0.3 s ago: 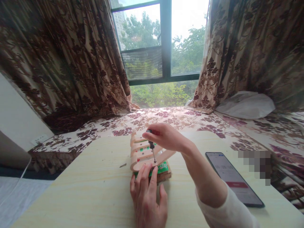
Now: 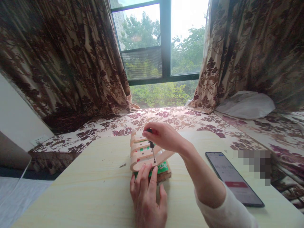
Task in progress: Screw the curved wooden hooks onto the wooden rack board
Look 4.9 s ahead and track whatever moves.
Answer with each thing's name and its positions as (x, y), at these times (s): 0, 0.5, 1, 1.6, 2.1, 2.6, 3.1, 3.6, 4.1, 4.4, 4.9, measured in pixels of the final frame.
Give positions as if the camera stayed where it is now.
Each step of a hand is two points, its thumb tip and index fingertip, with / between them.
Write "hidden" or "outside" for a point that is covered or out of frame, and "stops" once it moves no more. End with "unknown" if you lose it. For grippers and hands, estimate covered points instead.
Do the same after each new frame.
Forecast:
black-handled screwdriver: (152, 144) (152, 143) (161, 149) (149, 140) (154, 146) (156, 148) (153, 148) (154, 128) (154, 128) (156, 133) (152, 142)
right hand: (144, 134)/(147, 136) (144, 133)/(151, 137) (163, 148)/(162, 150) (149, 144)/(150, 146) (150, 140)/(151, 137) (151, 142)/(152, 140) (148, 144)/(149, 142) (155, 132)/(151, 127) (153, 129)/(155, 125) (152, 129)/(151, 122) (149, 139)/(146, 135)

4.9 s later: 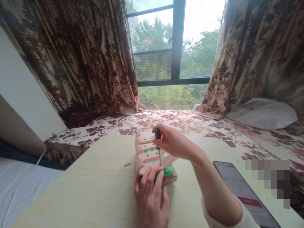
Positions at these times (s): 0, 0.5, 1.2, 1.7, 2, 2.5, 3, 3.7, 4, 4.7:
black-handled screwdriver: (159, 144) (158, 145) (160, 149) (157, 150) (157, 148) (158, 148) stops
right hand: (156, 141)/(153, 136) (156, 143)/(154, 140) (155, 141)/(154, 142) (151, 143)/(156, 148) (151, 142)/(158, 145) (154, 142)/(162, 144) (153, 143)/(157, 147) (153, 141)/(163, 144) (153, 141)/(162, 146) (154, 140)/(161, 142)

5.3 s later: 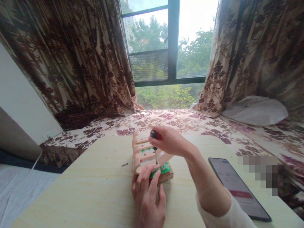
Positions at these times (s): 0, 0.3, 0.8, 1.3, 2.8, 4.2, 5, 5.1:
curved wooden hook: (154, 165) (155, 165) (154, 165) (154, 165) (154, 163) (159, 157) stops
left hand: (157, 185)/(160, 172) (157, 186)/(160, 172) (157, 185)/(160, 172) (156, 186)/(160, 172) (158, 184)/(162, 172) (155, 153)/(154, 155) stops
right hand: (151, 140)/(157, 141) (150, 139)/(158, 140) (149, 141)/(160, 142) (150, 139)/(157, 141) (146, 138)/(153, 142) (285, 214)/(265, 215) (282, 199)/(267, 201) (285, 207)/(271, 210)

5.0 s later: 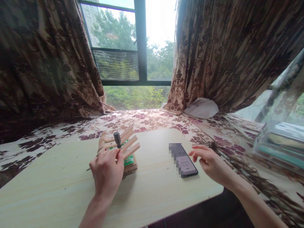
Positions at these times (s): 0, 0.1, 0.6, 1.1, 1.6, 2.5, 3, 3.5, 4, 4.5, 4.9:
black-handled screwdriver: (119, 144) (119, 144) (119, 144) (115, 148) (116, 146) (116, 147) (114, 147) (114, 148) (114, 150) (116, 146) (114, 148)
curved wooden hook: (126, 153) (126, 153) (126, 153) (125, 157) (120, 161) (117, 162) (117, 163) (114, 164) (116, 163) stops
left hand: (120, 151)/(120, 153) (120, 151)/(121, 154) (120, 152)/(120, 153) (118, 155)/(120, 157) (122, 175)/(120, 161) (98, 167)/(94, 162) (123, 177)/(124, 164) (126, 178)/(124, 165) (126, 177)/(124, 163) stops
right hand: (203, 161)/(196, 165) (204, 166)/(198, 170) (197, 168)/(190, 172) (108, 140)/(97, 138) (111, 138)/(107, 141) (110, 139)/(108, 144) (107, 137)/(109, 144) (105, 140)/(106, 144) (108, 140)/(108, 142) (112, 137)/(112, 140) (105, 139)/(109, 144)

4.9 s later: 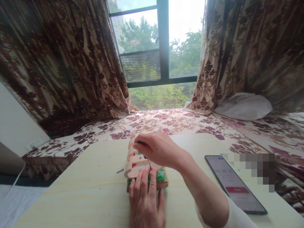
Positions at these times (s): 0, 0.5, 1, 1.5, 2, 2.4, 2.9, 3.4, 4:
right hand: (136, 144)/(140, 149) (136, 140)/(143, 145) (137, 143)/(140, 149) (138, 143)/(143, 149) (134, 148)/(140, 151) (137, 150)/(136, 153) (136, 147)/(142, 152) (138, 147)/(142, 149) (140, 140)/(149, 146)

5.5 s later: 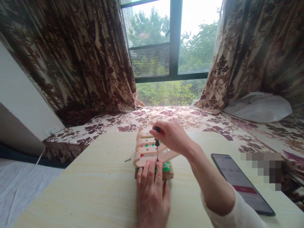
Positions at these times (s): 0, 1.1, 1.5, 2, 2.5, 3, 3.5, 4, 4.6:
right hand: (151, 132)/(155, 135) (149, 136)/(149, 140) (150, 134)/(158, 139) (150, 134)/(156, 139) (149, 133)/(156, 138) (146, 138)/(151, 141) (151, 134)/(156, 138) (149, 137)/(150, 139) (148, 140)/(151, 143)

